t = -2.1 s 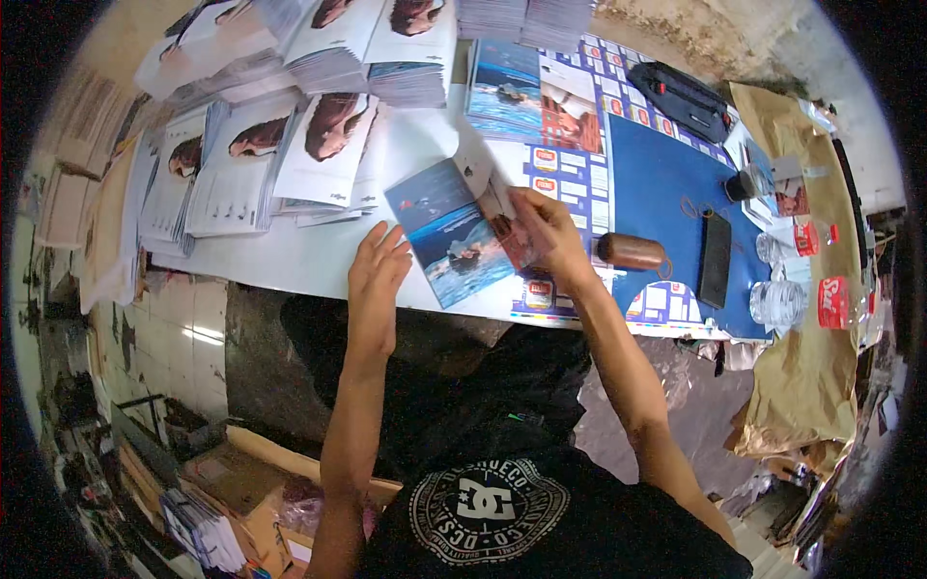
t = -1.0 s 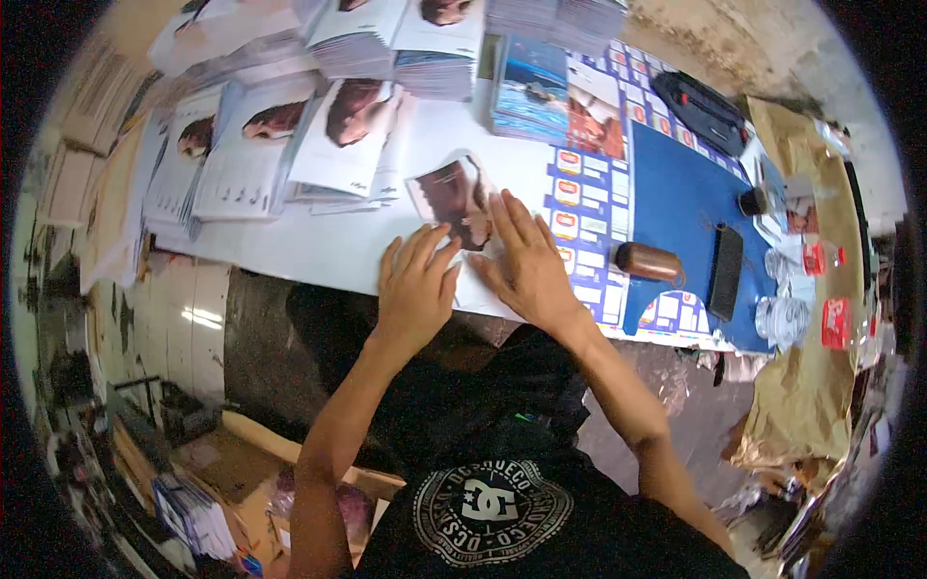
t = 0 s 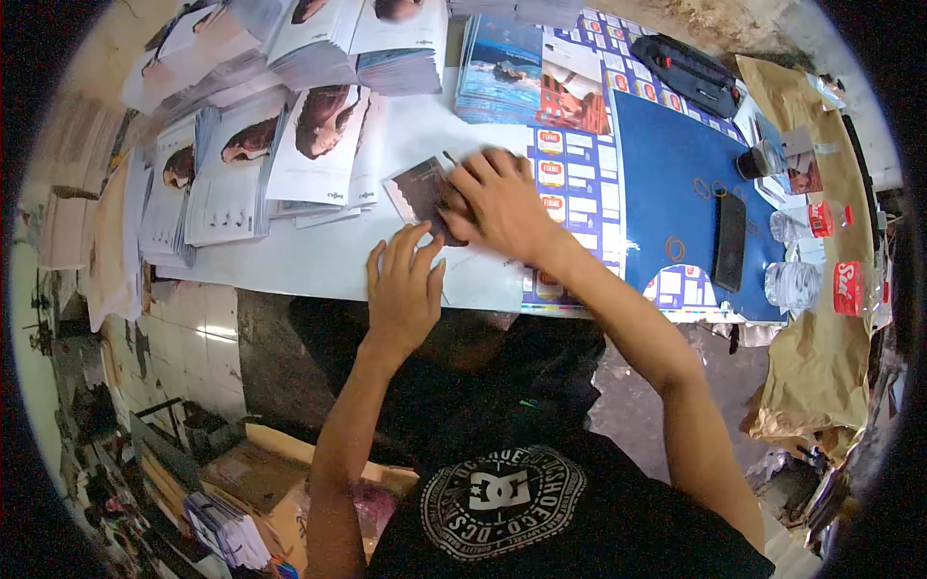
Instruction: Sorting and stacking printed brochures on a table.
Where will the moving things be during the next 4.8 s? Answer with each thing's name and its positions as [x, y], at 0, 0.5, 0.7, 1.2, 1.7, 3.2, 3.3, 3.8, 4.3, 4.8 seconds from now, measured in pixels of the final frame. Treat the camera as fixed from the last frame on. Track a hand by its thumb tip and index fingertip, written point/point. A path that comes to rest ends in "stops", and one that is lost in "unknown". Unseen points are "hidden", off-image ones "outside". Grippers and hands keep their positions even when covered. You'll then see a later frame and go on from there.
brown cylindrical pressing tool: [466, 200] [656, 214] [655, 213] [654, 211] [676, 214] [676, 214] [676, 214] [520, 238] [506, 262] [516, 224]
printed brochure: [452, 239] [473, 265] [357, 176] [294, 150] stops
printed brochure: [540, 77] [540, 77] [540, 77] [532, 72] [528, 237] [490, 234] [495, 235] [477, 230] [474, 205] [473, 202]
left hand: [440, 263]/[438, 236] [480, 317]/[506, 279] [343, 236]/[377, 193] [492, 111]/[499, 68] [456, 298]/[430, 252] [460, 256]/[463, 221] [462, 256]/[465, 220] [456, 259]/[457, 221] [446, 261]/[455, 225] [452, 254]/[457, 221]
right hand: [453, 216]/[457, 177] [634, 209]/[657, 190] [637, 206]/[662, 188] [644, 230]/[662, 213] [646, 233]/[588, 215] [554, 230]/[580, 176] [579, 220]/[609, 170] [504, 259]/[525, 222] [474, 283]/[499, 229] [492, 222]/[508, 194]

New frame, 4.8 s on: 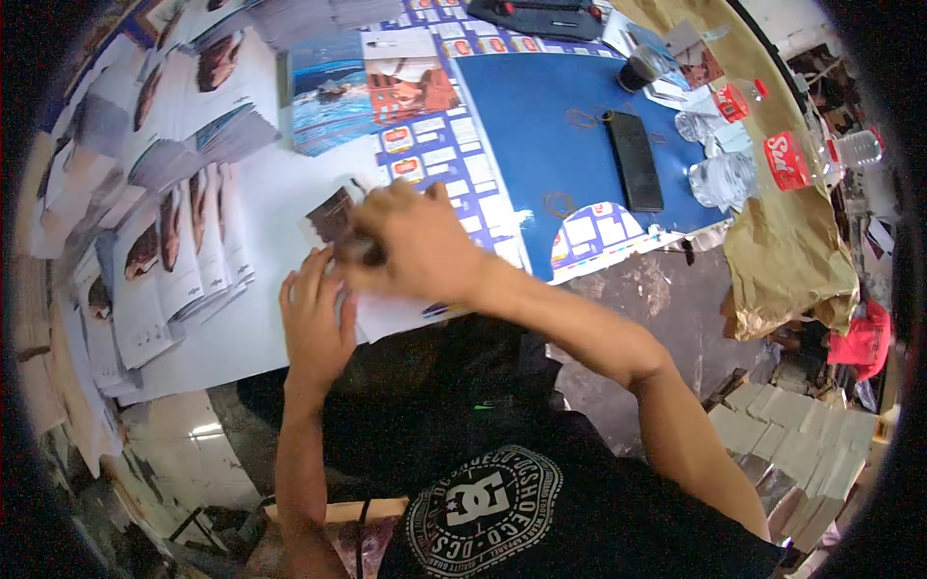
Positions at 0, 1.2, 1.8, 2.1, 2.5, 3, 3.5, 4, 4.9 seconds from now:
brown cylindrical pressing tool: [368, 249] [355, 202] [408, 279] [431, 310] [430, 311] [510, 196] [517, 190] [510, 181] [529, 171]
printed brochure: [348, 232] [377, 262] [369, 254] [369, 254] [369, 254] [369, 254] [375, 261] [174, 248] [178, 234]
printed brochure: [365, 83] [365, 83] [365, 83] [365, 83] [365, 83] [365, 83] [365, 83] [365, 83] [391, 230]
left hand: [349, 290]/[341, 255] [361, 286]/[352, 253] [452, 307]/[445, 270] [559, 377]/[566, 327] [567, 367]/[560, 350] [257, 436]/[271, 442] [455, 328]/[432, 269] [205, 304]/[185, 275] [320, 429]/[327, 415]
right hand: [361, 249]/[372, 213] [350, 220]/[350, 179] [431, 323]/[427, 287] [431, 326]/[424, 289] [426, 327]/[419, 289] [488, 212]/[498, 178] [492, 191]/[504, 159] [491, 186]/[504, 152] [401, 343]/[366, 279]

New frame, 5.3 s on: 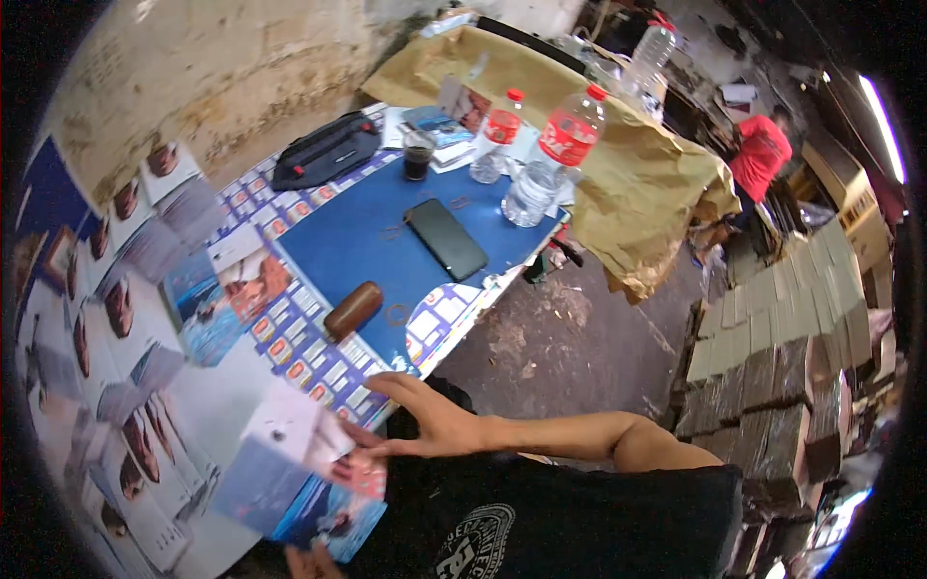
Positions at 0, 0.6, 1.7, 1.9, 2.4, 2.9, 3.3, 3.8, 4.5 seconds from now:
brown cylindrical pressing tool: [353, 311] [353, 311] [353, 311] [353, 311] [353, 311] [291, 425] [293, 425] [344, 315] [329, 318]
printed brochure: [307, 475] [291, 424] [267, 449] [266, 449] [275, 442] [269, 443] [269, 444] [284, 470] [151, 479]
left hand: [315, 545]/[313, 541] [229, 516]/[240, 508] [256, 495]/[255, 476] [267, 478]/[248, 463] [292, 463]/[271, 444] [300, 462]/[278, 442] [300, 460]/[277, 442] [327, 502]/[310, 463] [214, 354]/[182, 314]
right hand: [373, 459]/[352, 400] [278, 378]/[288, 396] [298, 456]/[264, 422] [298, 457]/[265, 422] [327, 346]/[315, 299] [297, 440]/[276, 404] [301, 436]/[279, 407] [335, 325]/[335, 294] [320, 340]/[320, 299]

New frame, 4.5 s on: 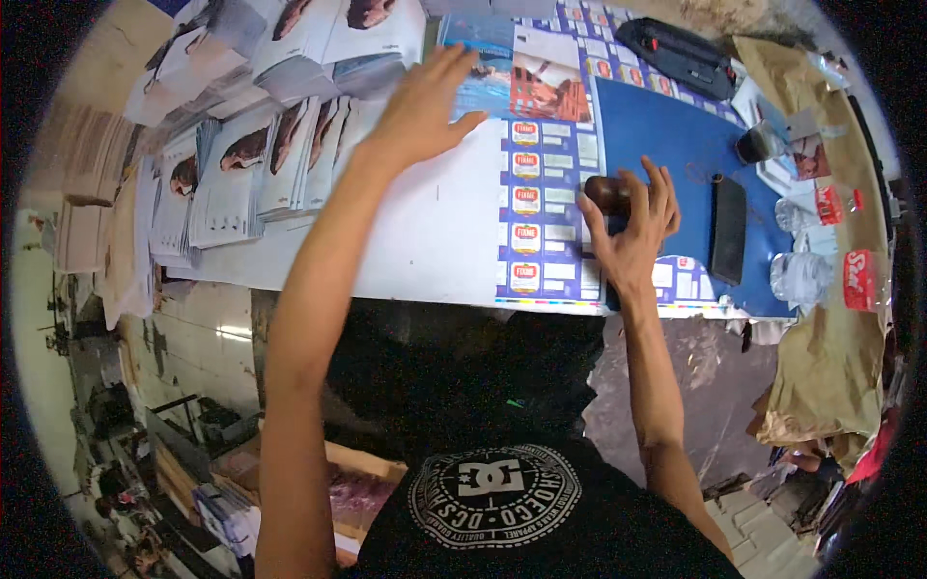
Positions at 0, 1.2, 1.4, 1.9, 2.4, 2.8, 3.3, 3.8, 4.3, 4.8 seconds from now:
brown cylindrical pressing tool: [614, 194] [621, 200] [621, 200] [621, 200] [577, 219] [471, 149] [560, 268] [487, 166] [622, 205] [642, 201]
printed brochure: [510, 72] [466, 233] [467, 235] [466, 228] [470, 232] [477, 234] [464, 225] [460, 260] [257, 173] [257, 173]
left hand: [472, 114]/[472, 56] [436, 268]/[422, 233] [438, 267]/[425, 232] [459, 268]/[459, 232] [462, 269]/[461, 236] [465, 271]/[464, 237] [517, 290]/[506, 239] [489, 322]/[488, 301] [319, 243]/[308, 218] [362, 372]/[373, 371]
right hand: [586, 201]/[620, 172] [482, 258]/[478, 207] [482, 259]/[479, 207] [482, 259]/[479, 207] [557, 224]/[573, 205] [457, 165]/[471, 135] [532, 291]/[550, 250] [477, 181]/[484, 148] [599, 205]/[626, 172] [475, 117]/[488, 69]

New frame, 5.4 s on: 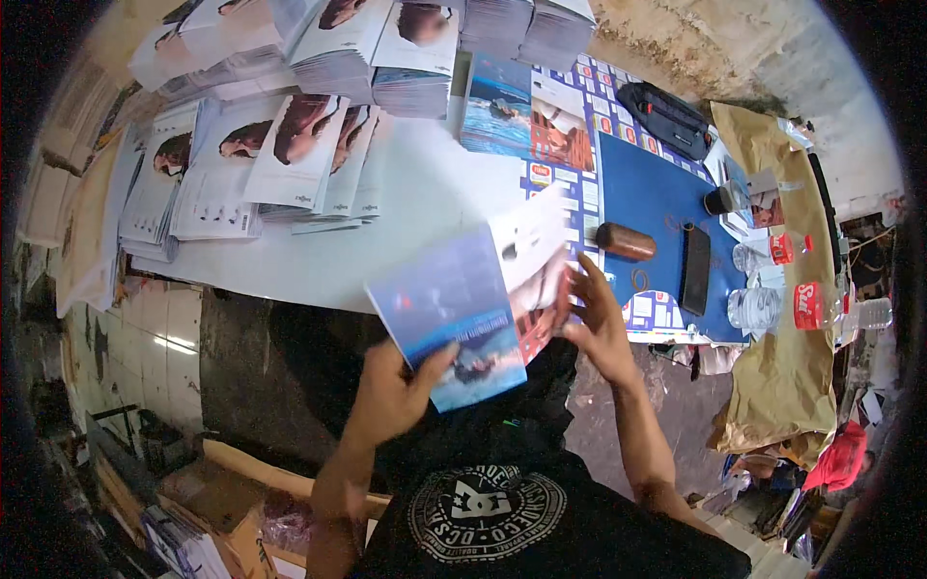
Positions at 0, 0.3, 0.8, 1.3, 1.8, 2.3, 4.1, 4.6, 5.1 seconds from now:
printed brochure: [492, 300] [481, 261] [449, 256] [449, 257] [448, 250] [460, 252] [298, 156] stops
printed brochure: [530, 113] [530, 113] [530, 113] [530, 113] [530, 113] [530, 113] [530, 113] [526, 113] [458, 330]
left hand: [444, 340]/[440, 321] [395, 302]/[373, 273] [404, 291]/[403, 262] [409, 288]/[406, 259] [439, 284]/[430, 244] [446, 293]/[445, 258] [362, 265]/[328, 204] [416, 404]/[425, 389] [435, 357]/[432, 343]
right hand: [552, 316]/[570, 262] [566, 246]/[541, 244] [465, 288]/[460, 252] [467, 292]/[459, 254] [467, 289]/[458, 247] [596, 230]/[623, 207] [594, 241]/[618, 222] [492, 142]/[510, 100] [522, 339]/[556, 264]

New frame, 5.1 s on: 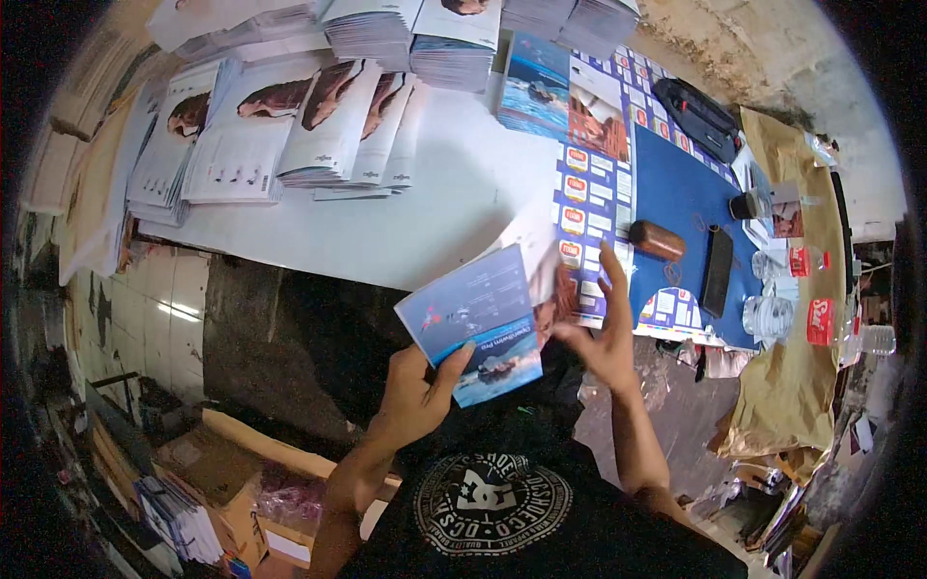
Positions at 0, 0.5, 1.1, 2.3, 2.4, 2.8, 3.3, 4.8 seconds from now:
brown cylindrical pressing tool: [656, 240] [656, 240] [656, 240] [656, 240] [656, 240] [560, 256] [562, 262] [658, 229]
printed brochure: [492, 311] [535, 250] [512, 234] [517, 230] [524, 230] [509, 227] [510, 228] [848, 460]
left hand: [465, 337]/[461, 322] [420, 285]/[423, 256] [455, 241]/[453, 221] [508, 270]/[501, 229] [510, 271]/[502, 231] [512, 272]/[502, 233] [518, 270]/[505, 231] [746, 558]/outside
right hand: [553, 326]/[594, 253] [612, 244]/[572, 239] [523, 267]/[525, 224] [559, 265]/[580, 215] [614, 247]/[650, 208] [554, 265]/[568, 223] [551, 272]/[555, 234] [620, 214]/[652, 196]

